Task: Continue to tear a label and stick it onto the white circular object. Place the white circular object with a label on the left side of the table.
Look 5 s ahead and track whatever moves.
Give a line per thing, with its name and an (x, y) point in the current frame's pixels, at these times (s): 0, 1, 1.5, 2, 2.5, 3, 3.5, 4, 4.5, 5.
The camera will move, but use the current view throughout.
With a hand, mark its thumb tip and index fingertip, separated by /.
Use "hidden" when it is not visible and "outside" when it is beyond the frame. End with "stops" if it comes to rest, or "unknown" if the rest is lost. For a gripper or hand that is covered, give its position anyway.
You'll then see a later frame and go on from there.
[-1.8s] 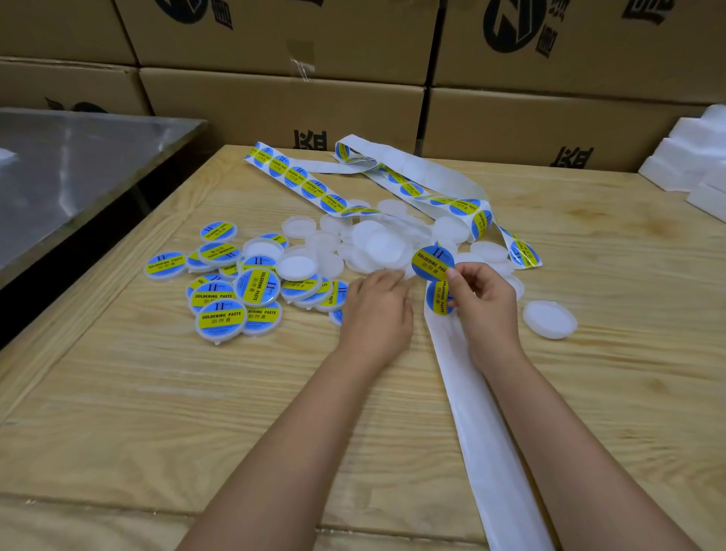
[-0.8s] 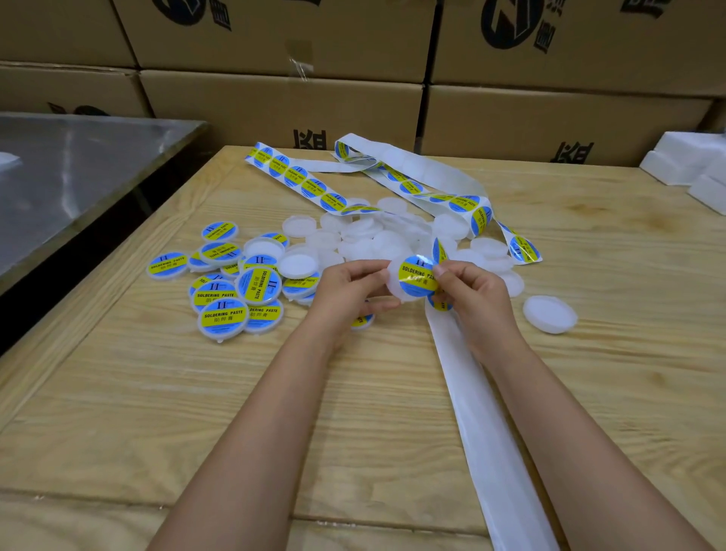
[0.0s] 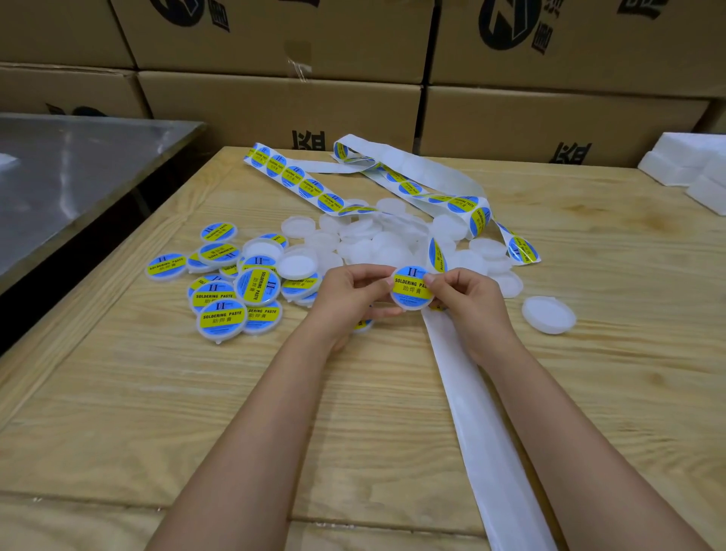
long label backing strip: (439, 324) (439, 324) (439, 324) (439, 324) (439, 324) (439, 324) (437, 310) (435, 308) (428, 308) (424, 326)
round blue and yellow label: (412, 286) (414, 284) (425, 287) (430, 283) (412, 276) (412, 285) (276, 255) (274, 270) (271, 285) (271, 285)
white round plastic lid: (412, 287) (414, 285) (425, 287) (430, 284) (412, 276) (412, 285) (276, 255) (274, 270) (271, 286) (271, 286)
left hand: (392, 281)/(399, 275) (400, 279)/(402, 276) (407, 285)/(412, 279) (404, 285)/(411, 277) (389, 271)/(398, 262) (389, 274)/(401, 266) (251, 247)/(258, 231) (259, 255)/(265, 233) (423, 307)/(419, 291) (424, 321)/(420, 278)
right hand: (424, 274)/(427, 290) (426, 276)/(433, 281) (442, 269)/(437, 266) (409, 272)/(437, 270) (417, 277)/(426, 264) (439, 265)/(434, 279) (449, 285)/(435, 263) (428, 300)/(428, 267) (446, 294)/(427, 288) (446, 288)/(426, 284)

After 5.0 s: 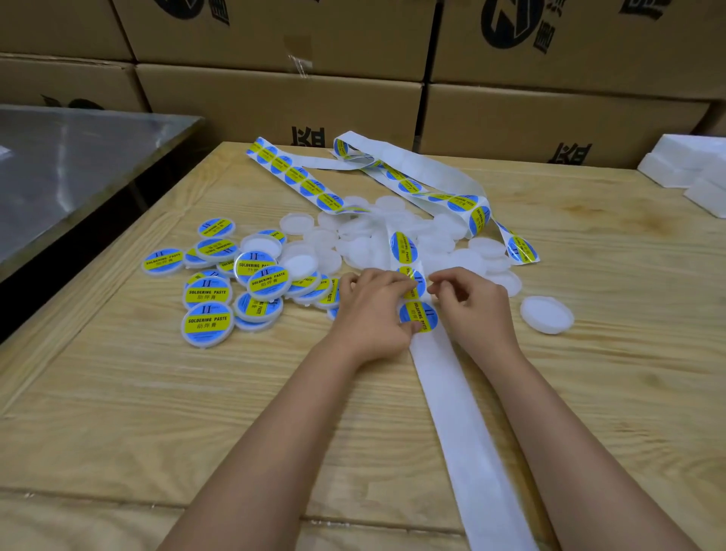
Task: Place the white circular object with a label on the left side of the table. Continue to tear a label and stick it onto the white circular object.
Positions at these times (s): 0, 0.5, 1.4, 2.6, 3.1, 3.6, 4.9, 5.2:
long label backing strip: (422, 324) (431, 333) (435, 325) stops
round blue and yellow label: (413, 283) (421, 300) (423, 290) (438, 254) (440, 241) (444, 223) (419, 261) (412, 269)
white round plastic lid: hidden hidden hidden hidden hidden (388, 296) (405, 267) (408, 269)
left hand: (422, 319)/(418, 276) (435, 320)/(433, 284) (417, 304)/(421, 299) (390, 286)/(382, 278) (377, 270)/(371, 272) (403, 287)/(397, 286) (388, 270)/(411, 262) (391, 269)/(414, 268)
right hand: (445, 286)/(425, 282) (437, 279)/(423, 285) (446, 265)/(433, 299) (450, 260)/(449, 270) (450, 258)/(449, 255) (433, 262)/(445, 241) (434, 260)/(430, 267) (427, 266)/(422, 274)

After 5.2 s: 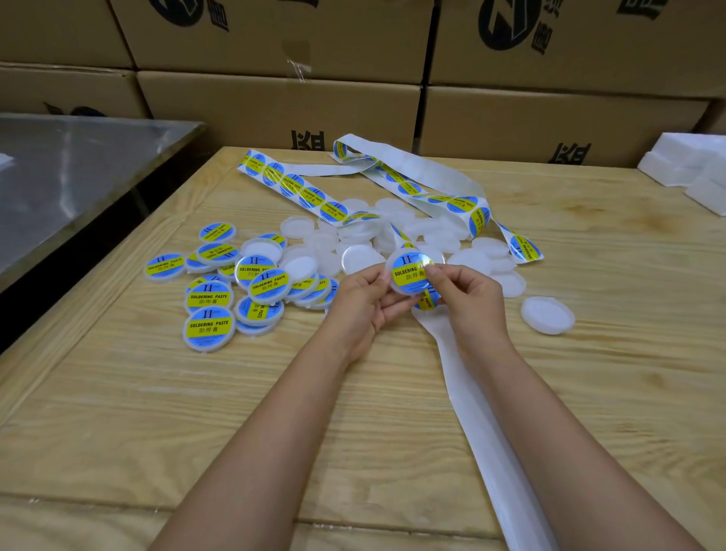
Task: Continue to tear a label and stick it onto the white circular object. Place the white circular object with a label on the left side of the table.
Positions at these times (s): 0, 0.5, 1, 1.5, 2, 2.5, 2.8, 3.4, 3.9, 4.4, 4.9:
long label backing strip: (438, 323) (438, 323) (438, 323) (438, 323) (438, 323) (438, 323) (438, 323) (438, 323) (426, 315) (425, 314) (430, 309)
round blue and yellow label: (412, 272) (412, 275) (416, 277) (414, 276) (433, 292) (415, 272) (406, 278) (325, 225) hidden hidden hidden
white round plastic lid: (408, 272) (411, 275) (416, 277) (415, 276) (433, 292) (415, 272) (406, 278) (325, 225) (279, 259) stops
left hand: (391, 272)/(414, 270) (394, 273)/(416, 271) (401, 276)/(419, 277) (400, 276)/(421, 274) (418, 290)/(436, 283) (396, 271)/(417, 274) (386, 268)/(408, 273) (302, 225)/(320, 225) (283, 260)/(275, 272) (360, 272)/(363, 259) (424, 307)/(415, 279)
right hand: (427, 268)/(422, 277) (427, 270)/(424, 279) (426, 273)/(431, 284) (430, 270)/(442, 252) (443, 260)/(457, 291) (410, 279)/(431, 276) (425, 271)/(434, 289) (441, 277)/(430, 265) (441, 302)/(418, 288) (438, 308)/(418, 297) (449, 295)/(437, 285)

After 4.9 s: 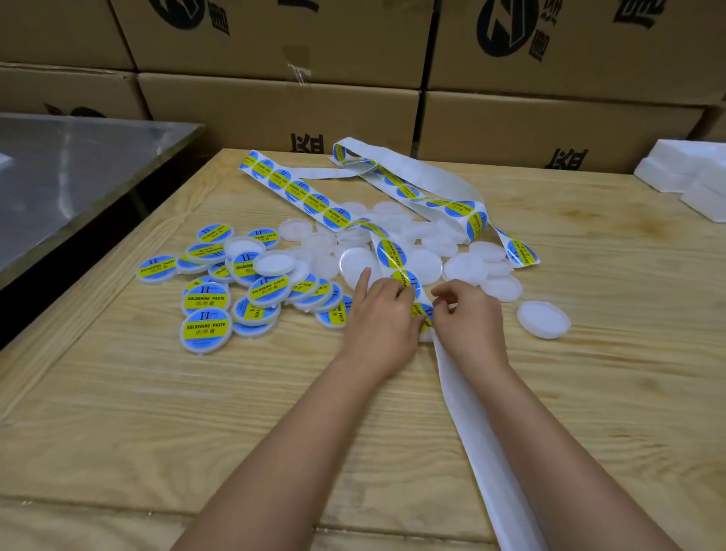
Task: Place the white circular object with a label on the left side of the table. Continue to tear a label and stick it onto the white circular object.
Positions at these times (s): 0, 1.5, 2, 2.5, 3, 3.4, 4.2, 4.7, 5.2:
long label backing strip: (425, 312) (434, 326) (422, 324) stops
round blue and yellow label: hidden (431, 299) (405, 274) (418, 264) (403, 251) (413, 241) (399, 278) (399, 283) (403, 288)
white round plastic lid: (384, 304) (384, 304) (384, 304) (384, 304) (388, 305) (393, 292) (393, 283) (396, 286) (401, 290)
left hand: (421, 310)/(412, 283) (426, 311)/(423, 308) (385, 275)/(385, 271) (399, 290)/(391, 255) (389, 305)/(386, 303) (386, 268)/(393, 272) (377, 262)/(397, 274) (382, 267)/(398, 274) (388, 273)/(394, 281)
right hand: (446, 299)/(434, 289) (443, 267)/(427, 302) (425, 280)/(424, 280) (432, 273)/(433, 276) (413, 289)/(414, 269) (409, 289)/(419, 260) (416, 276)/(413, 289) (413, 277)/(413, 296) (413, 285)/(417, 298)

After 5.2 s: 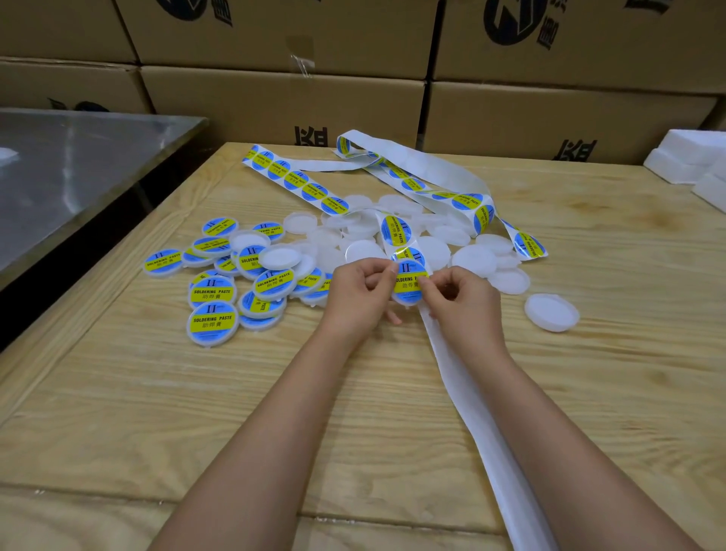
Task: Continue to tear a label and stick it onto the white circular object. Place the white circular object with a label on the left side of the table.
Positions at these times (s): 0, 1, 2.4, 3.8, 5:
long label backing strip: (430, 320) (430, 320) (430, 320) (411, 286) (424, 290)
round blue and yellow label: (410, 281) (416, 276) (396, 261) hidden hidden
white round plastic lid: (408, 282) (416, 278) (396, 261) hidden hidden
left hand: (395, 265)/(400, 273) (399, 262)/(410, 265) (371, 245)/(383, 248) (417, 288)/(415, 274) (396, 260)/(390, 262)
right hand: (420, 277)/(423, 290) (430, 264)/(429, 270) (417, 274)/(417, 255) (417, 295)/(438, 330) (444, 268)/(425, 289)

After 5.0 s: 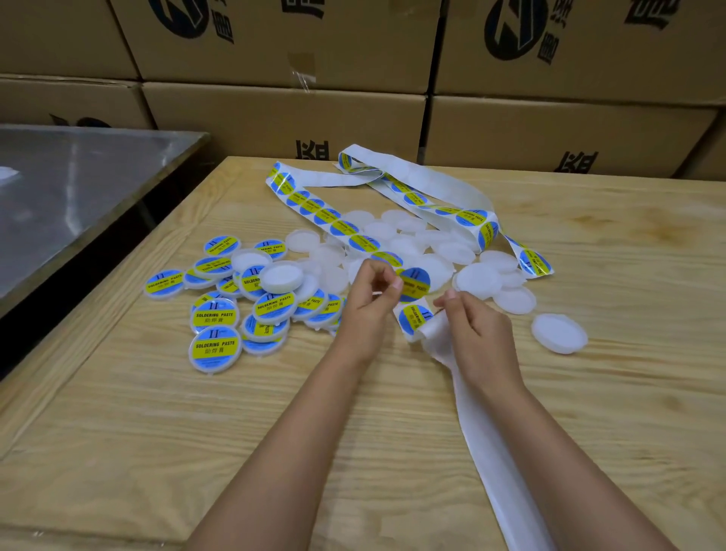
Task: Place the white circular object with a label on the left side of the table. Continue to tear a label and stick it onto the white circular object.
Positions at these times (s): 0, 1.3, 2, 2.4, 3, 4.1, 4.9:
long label backing strip: (433, 327) (441, 342) stops
round blue and yellow label: (413, 284) (419, 273) (438, 251) (445, 244) (422, 295) (419, 297) (432, 289)
white round plastic lid: hidden (387, 296) (414, 298) (419, 287) (418, 295) (418, 297) (429, 289)
left hand: (401, 283)/(395, 286) (398, 310)/(374, 295) (418, 319)/(419, 267) (394, 286)/(414, 283) (395, 286)/(413, 287) (404, 292)/(412, 293) (420, 294)/(422, 297)
right hand: (450, 292)/(431, 311) (431, 294)/(431, 287) (433, 292)/(445, 267) (436, 289)/(451, 262) (433, 292)/(427, 298) (430, 296)/(430, 307) (433, 292)/(438, 287)

